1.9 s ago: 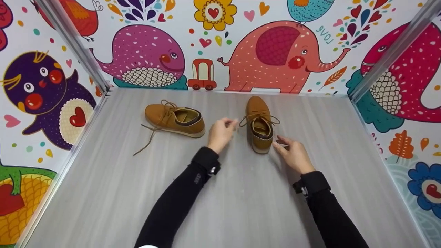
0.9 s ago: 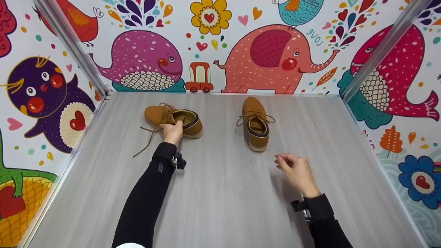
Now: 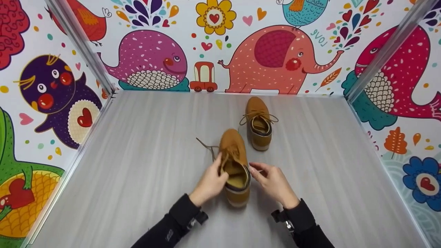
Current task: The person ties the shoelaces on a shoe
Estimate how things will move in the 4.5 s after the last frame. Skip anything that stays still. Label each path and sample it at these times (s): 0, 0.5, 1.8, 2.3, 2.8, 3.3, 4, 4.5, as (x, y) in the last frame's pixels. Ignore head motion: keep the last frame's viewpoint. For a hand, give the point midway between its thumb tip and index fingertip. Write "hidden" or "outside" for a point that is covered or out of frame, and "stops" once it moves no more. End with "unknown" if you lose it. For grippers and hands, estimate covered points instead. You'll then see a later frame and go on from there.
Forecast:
tan lace-up shoe: (234, 167) (238, 184) (239, 185) (240, 182) stops
left hand: (223, 164) (228, 179) (213, 158) (189, 152) (202, 142) (251, 131) (237, 151) (230, 164)
right hand: (249, 169) (253, 175) (264, 165) (279, 164) (277, 160) (276, 151) (270, 147) (238, 141)

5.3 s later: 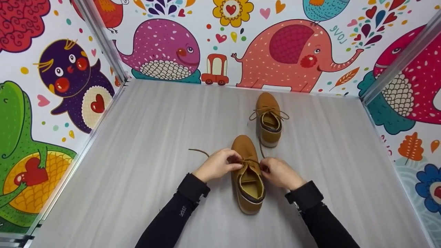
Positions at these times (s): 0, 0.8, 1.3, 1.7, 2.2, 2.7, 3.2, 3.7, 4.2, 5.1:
left hand: (242, 167) (239, 171) (229, 170) (234, 167) (246, 164) (243, 163) (239, 165) (228, 163) (236, 170) (231, 160)
right hand: (260, 175) (278, 169) (307, 171) (289, 171) (262, 167) (253, 174) (255, 175) (296, 168) (257, 177) (272, 179)

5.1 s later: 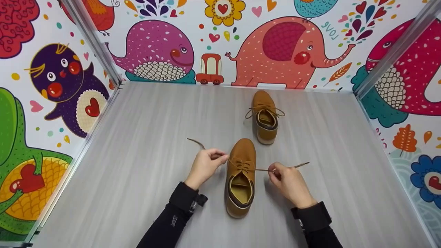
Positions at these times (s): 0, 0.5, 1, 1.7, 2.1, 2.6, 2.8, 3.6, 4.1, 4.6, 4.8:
left hand: (229, 159) (238, 137) (237, 157) (234, 155) (235, 157) (238, 163) (238, 163) (236, 160) (233, 161) (228, 178) (220, 183)
right hand: (269, 176) (269, 173) (269, 173) (275, 164) (275, 161) (246, 145) (232, 147) (236, 171) (242, 161) (247, 158) (247, 158)

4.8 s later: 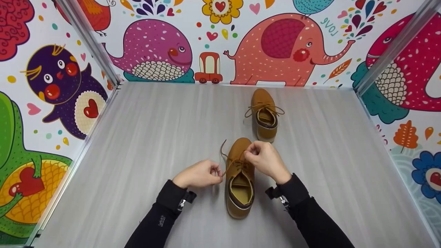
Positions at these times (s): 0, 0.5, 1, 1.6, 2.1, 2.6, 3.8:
left hand: (221, 183) (202, 186) (214, 164) (233, 174) (233, 166) (242, 180) (242, 177)

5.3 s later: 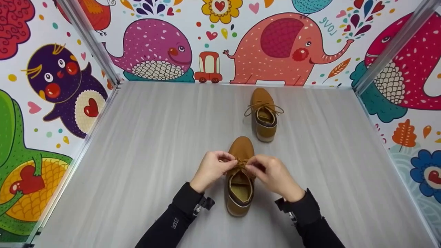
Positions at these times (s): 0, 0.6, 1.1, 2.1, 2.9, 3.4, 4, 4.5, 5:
left hand: (236, 165) (234, 166) (235, 166) (240, 163) (236, 165) (231, 164) (229, 164) (223, 163) (218, 167)
right hand: (246, 171) (241, 165) (243, 166) (243, 166) (243, 170) (248, 172) (257, 172) (262, 169) (263, 172)

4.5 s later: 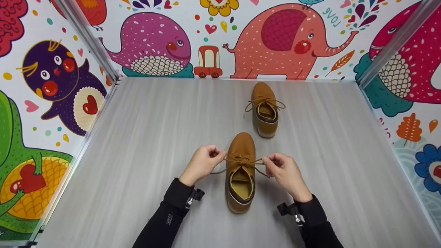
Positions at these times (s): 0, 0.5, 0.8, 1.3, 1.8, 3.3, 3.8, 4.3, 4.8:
left hand: (224, 160) (218, 164) (224, 160) (214, 163) (219, 163) (219, 165) (214, 165) (212, 169) (217, 172)
right hand: (263, 166) (264, 169) (263, 169) (266, 169) (265, 169) (268, 172) (271, 172) stops

